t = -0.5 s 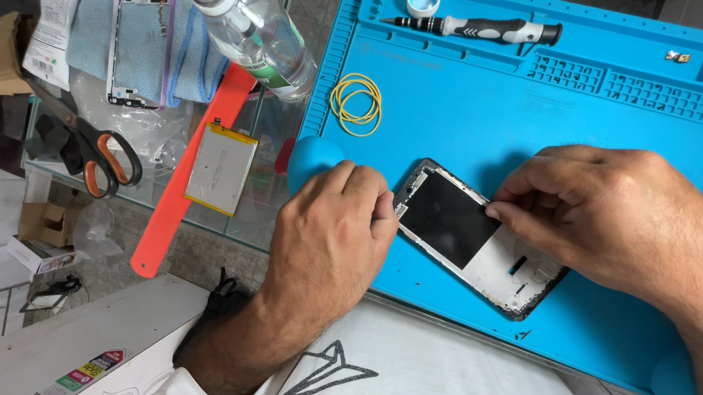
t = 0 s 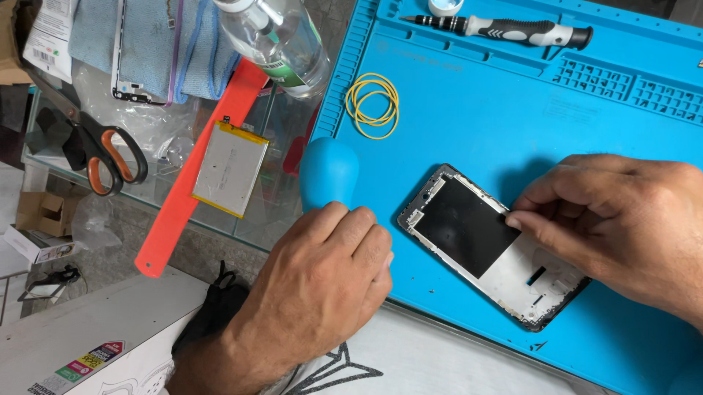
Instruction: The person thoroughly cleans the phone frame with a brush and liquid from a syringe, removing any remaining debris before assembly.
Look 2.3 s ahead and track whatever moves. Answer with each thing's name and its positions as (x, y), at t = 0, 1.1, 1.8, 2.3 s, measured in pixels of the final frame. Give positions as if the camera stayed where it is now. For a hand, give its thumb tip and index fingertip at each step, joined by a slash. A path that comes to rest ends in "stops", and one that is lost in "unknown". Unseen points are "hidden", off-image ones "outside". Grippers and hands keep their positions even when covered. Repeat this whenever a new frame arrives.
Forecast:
left hand: (388, 254)/(372, 268) (412, 224)/(395, 220) (399, 211)/(395, 230) (402, 210)/(392, 211)

